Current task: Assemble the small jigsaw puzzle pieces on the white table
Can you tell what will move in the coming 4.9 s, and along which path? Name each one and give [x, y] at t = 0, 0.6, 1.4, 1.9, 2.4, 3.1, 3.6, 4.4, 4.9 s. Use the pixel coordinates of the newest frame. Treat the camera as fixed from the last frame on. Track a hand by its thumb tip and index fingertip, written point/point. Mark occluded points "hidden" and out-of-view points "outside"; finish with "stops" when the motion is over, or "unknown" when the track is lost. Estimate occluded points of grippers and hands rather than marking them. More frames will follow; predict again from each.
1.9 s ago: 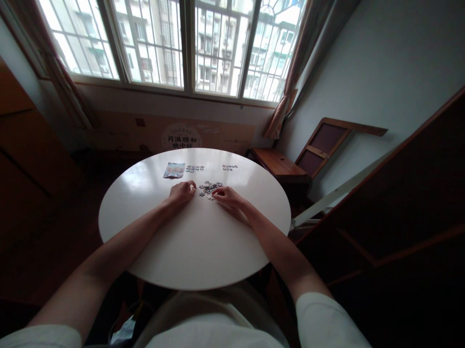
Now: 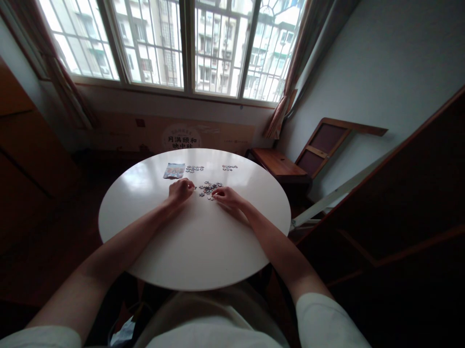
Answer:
small jigsaw piece: [195, 187] hidden hidden hidden hidden [197, 172] stops
left hand: [192, 188]/[194, 189] [198, 188]/[197, 188] [205, 179]/[199, 174] [207, 178]/[200, 173] [203, 179]/[202, 177] [198, 190]/[199, 190] [197, 193]/[197, 190] [207, 191]/[206, 188] [210, 193]/[207, 193]

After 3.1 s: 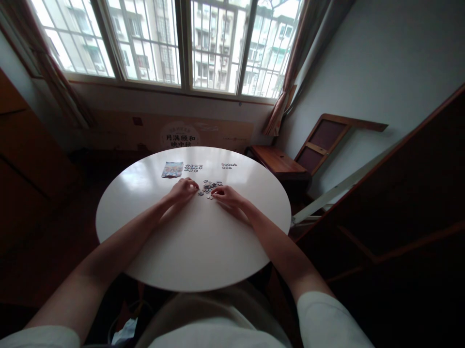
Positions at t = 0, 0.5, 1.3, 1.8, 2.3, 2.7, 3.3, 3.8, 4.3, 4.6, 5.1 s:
small jigsaw piece: hidden hidden hidden [208, 190] [210, 191] [210, 191] [209, 191] [209, 191] [210, 191] [212, 189] [220, 185]
left hand: [197, 190]/[198, 189] [196, 192]/[196, 189] [206, 191]/[206, 187] [209, 192]/[207, 192] [207, 195]/[208, 196] [207, 195]/[208, 196] [207, 195]/[208, 195] [207, 195]/[208, 195] [207, 195]/[207, 196] [207, 194]/[207, 195] [206, 192]/[207, 191]
right hand: [213, 196]/[211, 196] [213, 197]/[211, 196] [212, 191]/[211, 188] [210, 192]/[212, 195] [211, 192]/[213, 196] [210, 193]/[213, 196] [210, 193]/[212, 197] [210, 193]/[212, 196] [210, 193]/[212, 196] [211, 192]/[213, 190] [219, 188]/[220, 187]

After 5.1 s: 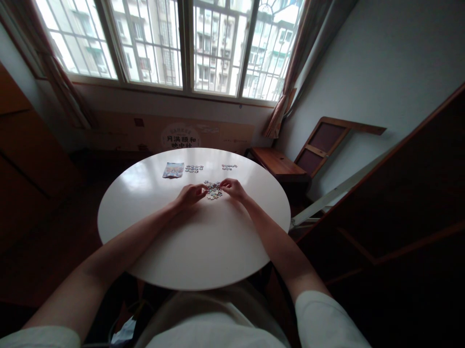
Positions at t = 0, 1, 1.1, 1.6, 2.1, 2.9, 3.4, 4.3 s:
small jigsaw piece: [220, 186] [234, 185] [234, 184] [233, 182] [233, 176] [233, 169] stops
left hand: [207, 192]/[208, 191] [206, 194]/[207, 194] [206, 194]/[207, 195] [206, 194]/[207, 194] [206, 194]/[208, 196] [206, 195]/[208, 196] [207, 195]/[208, 197] [202, 190]/[198, 196]
right hand: [220, 188]/[220, 187] [235, 187]/[234, 187] [235, 187]/[234, 185] [234, 186]/[232, 186] [232, 180]/[234, 177] [230, 175]/[234, 168] [232, 175]/[234, 167] [217, 190]/[221, 186]

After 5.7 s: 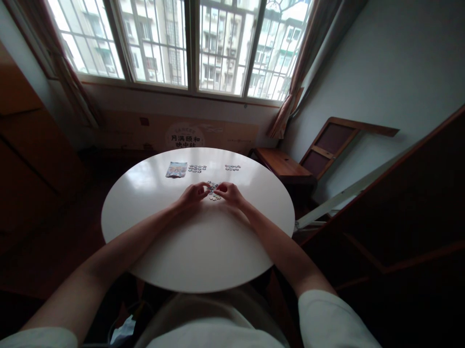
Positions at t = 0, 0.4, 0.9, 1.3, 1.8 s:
left hand: [210, 192]/[211, 189] [209, 194]/[210, 194] stops

